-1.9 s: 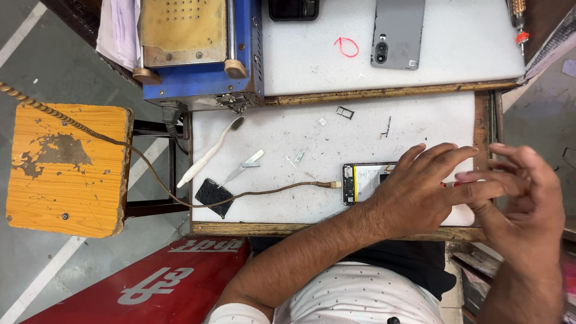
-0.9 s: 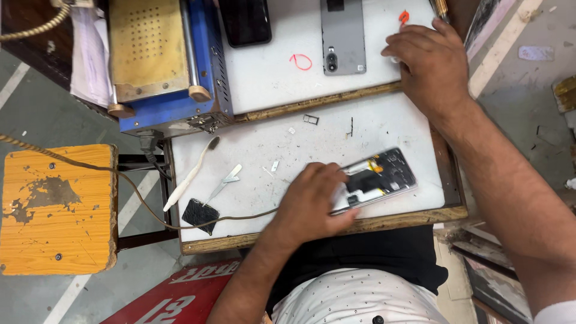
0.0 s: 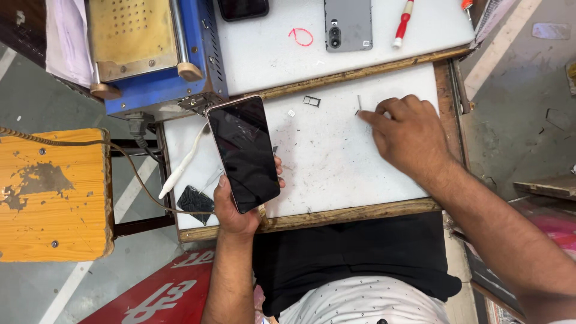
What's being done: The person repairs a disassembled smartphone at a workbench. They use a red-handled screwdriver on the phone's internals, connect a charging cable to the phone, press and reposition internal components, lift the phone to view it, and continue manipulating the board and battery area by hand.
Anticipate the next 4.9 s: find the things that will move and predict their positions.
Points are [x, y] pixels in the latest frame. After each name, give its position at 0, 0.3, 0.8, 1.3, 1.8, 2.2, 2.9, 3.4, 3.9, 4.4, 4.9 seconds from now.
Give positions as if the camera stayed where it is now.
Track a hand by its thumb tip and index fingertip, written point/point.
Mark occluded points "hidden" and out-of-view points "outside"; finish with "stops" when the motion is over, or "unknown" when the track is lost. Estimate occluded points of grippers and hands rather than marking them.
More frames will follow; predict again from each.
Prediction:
disassembled smartphone: [244, 154] [247, 153] [322, 177] [325, 183] [333, 176] [335, 176] [333, 171] [345, 163] [347, 176] [345, 180] [342, 177]
braided charging cable: [146, 191] [147, 190] [156, 181] [151, 178] [150, 177] [153, 180] [154, 182] [151, 180] [140, 205] [142, 202] [146, 208]
left hand: [220, 176]/[263, 153] [222, 178]/[267, 154] [281, 187]/[330, 174] [287, 184]/[340, 188] [294, 178]/[345, 179] [297, 181]/[344, 174] [299, 177]/[343, 171] [327, 197]/[338, 166] [334, 208]/[344, 169] [303, 182]/[303, 162] [310, 204]/[298, 160]
right hand: [377, 127]/[363, 116] [395, 115]/[384, 111] [355, 194]/[341, 185] [356, 190]/[346, 199] [363, 180]/[350, 187] [362, 179]/[351, 186] [361, 175]/[350, 179] [369, 162]/[351, 149] [397, 172]/[407, 134] [384, 186]/[386, 149] [402, 187]/[398, 146]

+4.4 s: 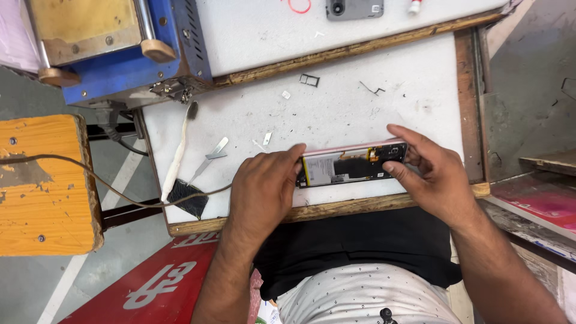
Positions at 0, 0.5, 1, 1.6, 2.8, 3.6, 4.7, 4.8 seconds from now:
left hand: [301, 168]/[301, 146] [308, 190]/[295, 144] [315, 206]/[299, 148] [317, 204]/[299, 148] [317, 198]/[300, 143] [315, 199]/[298, 145] [315, 206]/[299, 151] [315, 205]/[299, 151]
right hand: [387, 169]/[390, 129] [407, 172]/[405, 128] [393, 162]/[383, 135] [396, 151]/[387, 132] [395, 148]/[385, 132] [392, 156]/[385, 135] [392, 147]/[385, 140] [395, 145]/[388, 140]

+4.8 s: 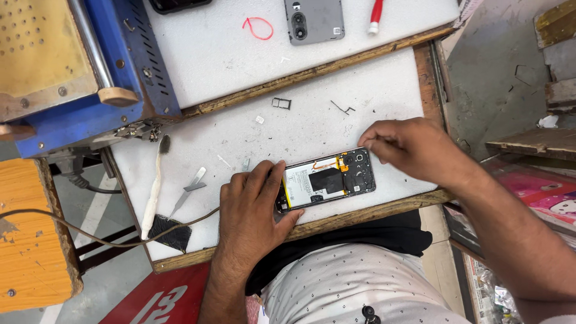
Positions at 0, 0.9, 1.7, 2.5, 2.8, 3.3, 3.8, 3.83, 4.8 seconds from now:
disassembled smartphone: [323, 181] [326, 176] [329, 173] [329, 173] [328, 174] [329, 173] [329, 174] [328, 174] [330, 169]
right hand: [371, 149]/[364, 144] [407, 135]/[409, 138] [356, 150]/[356, 138] [354, 149]/[355, 136] [363, 147]/[352, 137] [358, 149]/[352, 136] [355, 152]/[360, 138] [354, 152]/[358, 139] [399, 128]/[399, 114]

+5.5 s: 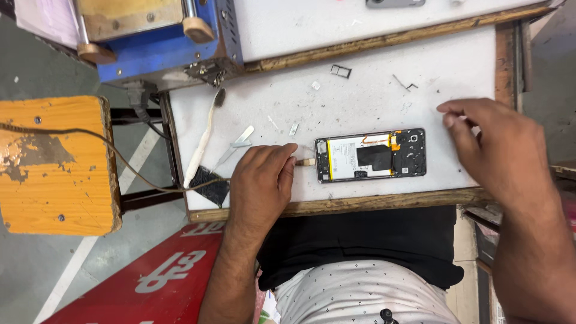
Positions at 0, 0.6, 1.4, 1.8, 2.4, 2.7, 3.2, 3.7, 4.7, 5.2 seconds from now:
left hand: [294, 160]/[292, 145] [320, 176]/[308, 138] [314, 175]/[305, 138] [313, 173]/[305, 136] [315, 178]/[309, 131] [314, 166]/[308, 134] stops
right hand: [441, 126]/[444, 111] [406, 188]/[412, 140] [405, 188]/[414, 144] [405, 186]/[415, 143] [404, 184]/[414, 142] [404, 184]/[414, 143] [403, 182]/[414, 142] [403, 184]/[413, 145] stops

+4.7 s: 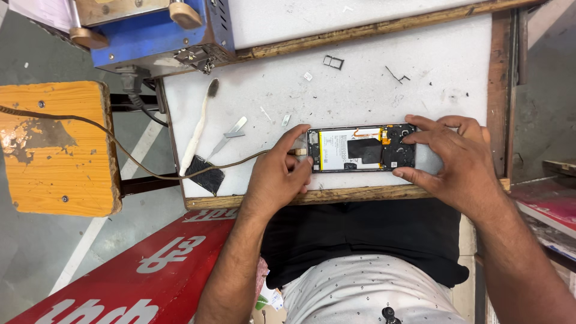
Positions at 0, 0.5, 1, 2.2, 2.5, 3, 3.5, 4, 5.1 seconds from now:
left hand: [312, 160]/[306, 125] [312, 157]/[308, 125] [312, 159]/[307, 128] [310, 164]/[310, 138] [309, 158]/[309, 135] [306, 160]/[307, 135] [306, 159]/[307, 136] [306, 156]/[305, 128] [303, 150]/[309, 135]
right hand: [397, 179]/[410, 141] [400, 176]/[412, 140] [399, 180]/[412, 145] [403, 186]/[414, 151] [400, 182]/[410, 148] [398, 185]/[409, 149] [398, 187]/[411, 153] [397, 183]/[410, 150] [400, 189]/[414, 155]

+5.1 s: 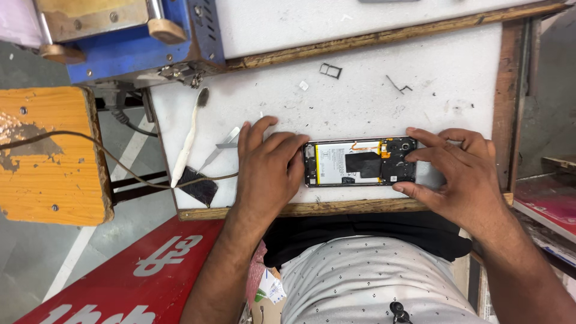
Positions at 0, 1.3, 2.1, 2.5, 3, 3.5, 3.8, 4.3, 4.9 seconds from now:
left hand: [300, 154]/[306, 139] [301, 148]/[304, 136] [301, 145]/[302, 137] [300, 149]/[301, 137] [299, 149]/[299, 137] [298, 148]/[299, 135] [300, 146]/[297, 142] [284, 145]/[279, 145] [298, 146]/[296, 143]

